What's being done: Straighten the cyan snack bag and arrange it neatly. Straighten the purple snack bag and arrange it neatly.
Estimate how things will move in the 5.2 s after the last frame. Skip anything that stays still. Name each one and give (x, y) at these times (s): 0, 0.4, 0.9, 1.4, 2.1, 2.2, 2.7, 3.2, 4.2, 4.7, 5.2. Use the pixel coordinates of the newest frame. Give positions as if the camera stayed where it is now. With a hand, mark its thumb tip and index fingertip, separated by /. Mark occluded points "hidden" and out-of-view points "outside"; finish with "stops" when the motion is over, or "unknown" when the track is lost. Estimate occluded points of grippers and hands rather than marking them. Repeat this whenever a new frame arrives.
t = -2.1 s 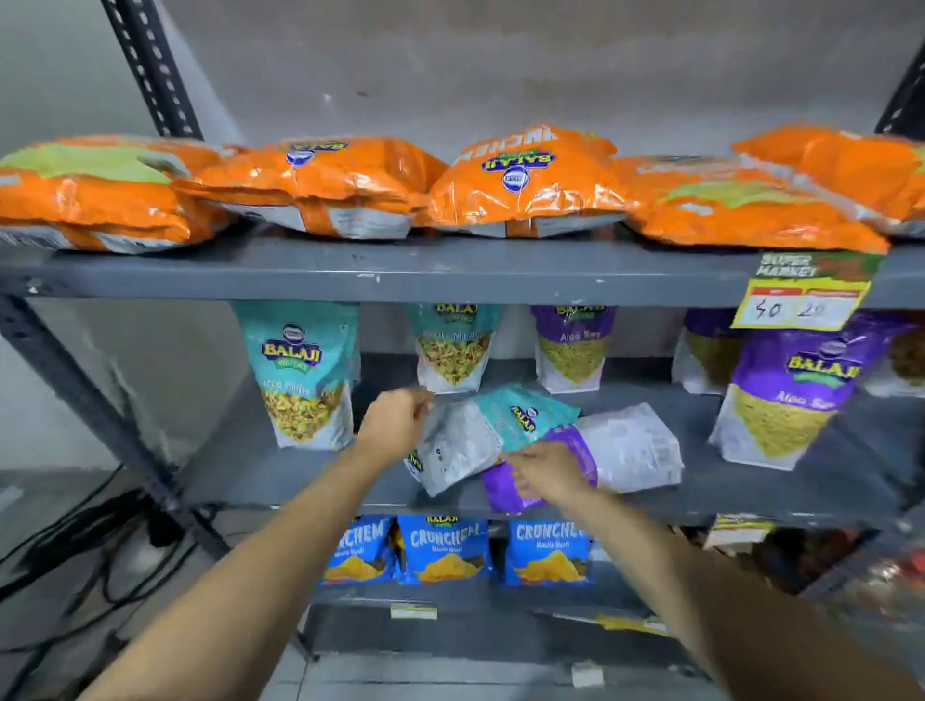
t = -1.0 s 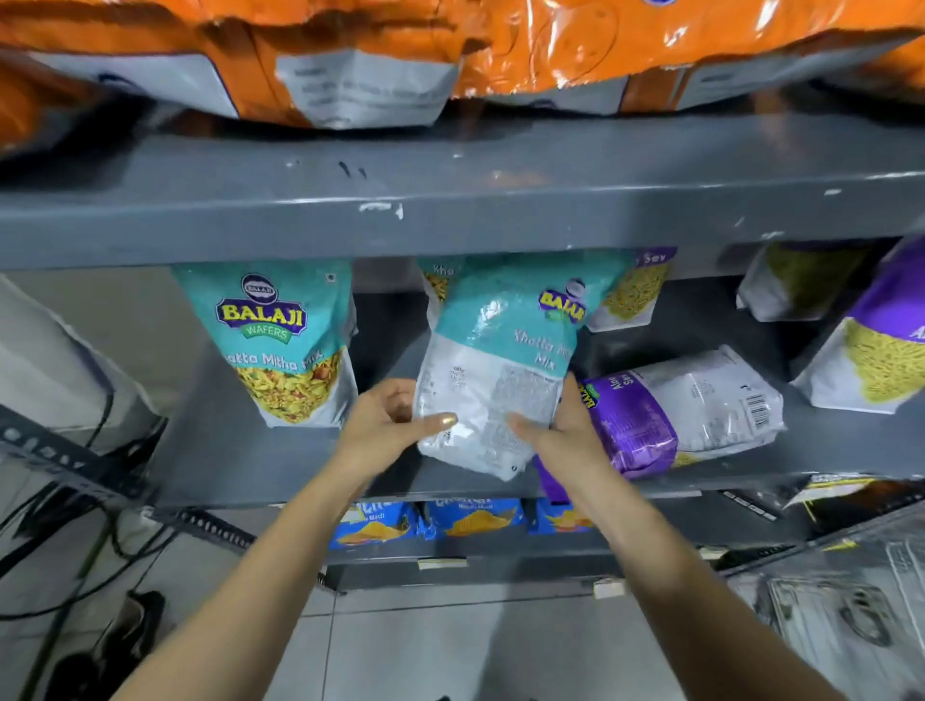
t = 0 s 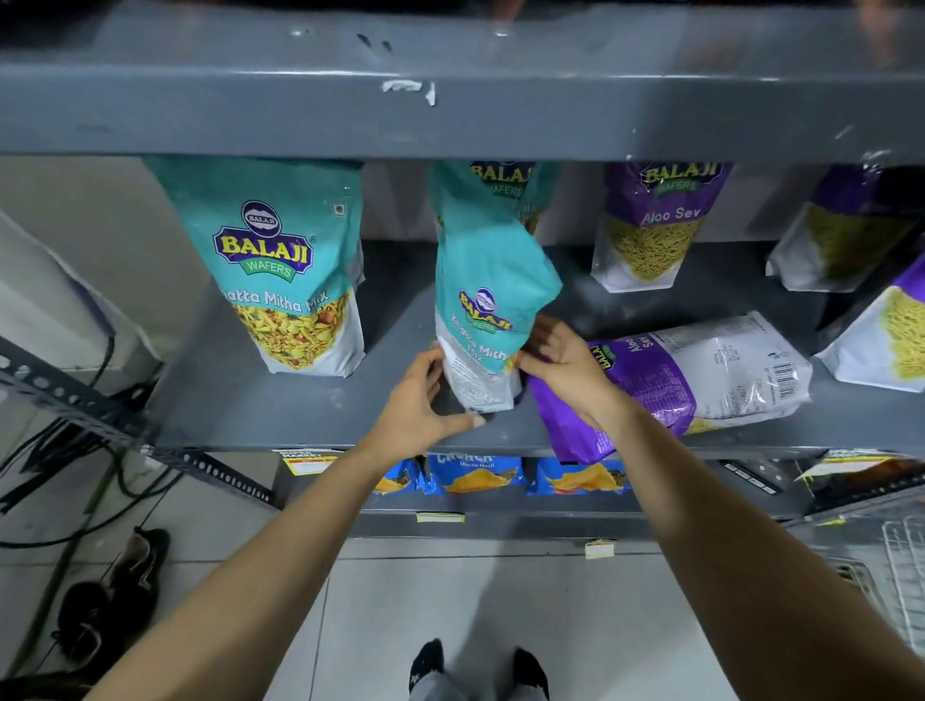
cyan Balaji snack bag: (488, 306) (482, 286) (492, 288) (472, 283) stops
purple Balaji Aloo Sev bag: (676, 382) (676, 382) (676, 382) (666, 387) (668, 343) (679, 310) (691, 277) (689, 285) (744, 279) (707, 281) (727, 311)
left hand: (484, 423)/(461, 360) (462, 398)/(451, 346) (465, 312)/(449, 279) (643, 379)/(634, 416) (736, 407)/(724, 413) (727, 389)/(701, 392) (652, 344)/(623, 357) (712, 405)/(663, 340) (735, 229)/(726, 217) (716, 379)/(652, 324) (715, 413)/(656, 354)
right hand: (514, 365)/(525, 326) (509, 377)/(532, 309) (507, 310)/(516, 277) (656, 330)/(656, 307) (767, 358)/(731, 357) (766, 348)/(738, 340) (737, 365)/(722, 326) (720, 352)/(715, 326) (854, 194)/(868, 187) (716, 389)/(720, 344) (735, 422)/(747, 366)

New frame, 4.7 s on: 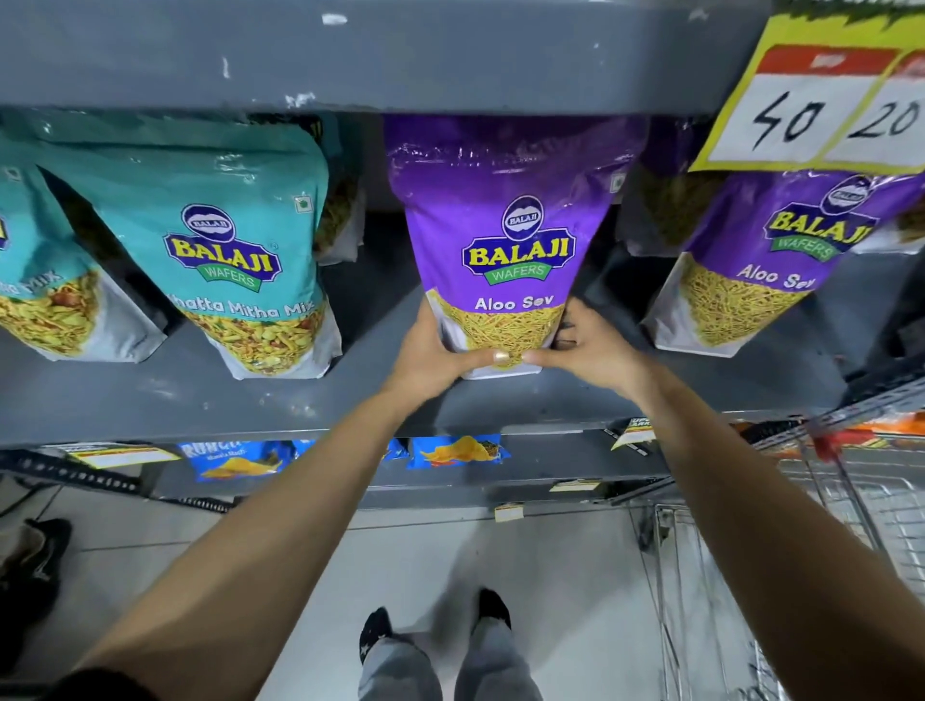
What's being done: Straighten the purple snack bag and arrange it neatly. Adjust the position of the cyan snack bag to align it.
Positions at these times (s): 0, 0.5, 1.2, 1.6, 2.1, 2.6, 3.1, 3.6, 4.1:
cyan Balaji snack bag: (220, 253) (220, 253) (220, 253) (220, 253) (220, 253) (220, 253) (220, 253) (272, 273) (272, 304)
purple Balaji Aloo Sev bag: (509, 249) (517, 281) (516, 278) (513, 290) stops
purple Balaji Aloo Sev bag: (788, 253) (788, 253) (788, 253) (759, 238) (762, 299) (740, 341) stops
left hand: (506, 353)/(461, 296) (502, 389)/(461, 328) (569, 376)/(561, 382) (709, 332)/(662, 299) (717, 392)/(665, 366) (697, 406)/(643, 355) (282, 415)/(272, 391) (243, 371)/(240, 351) (243, 413)/(231, 388)
right hand: (523, 362)/(533, 315) (527, 396)/(542, 339) (667, 371)/(679, 357) (719, 353)/(757, 305) (732, 396)/(760, 341) (788, 394)/(850, 355) (458, 413)/(445, 413) (287, 376)/(323, 321) (294, 418)/(326, 355)

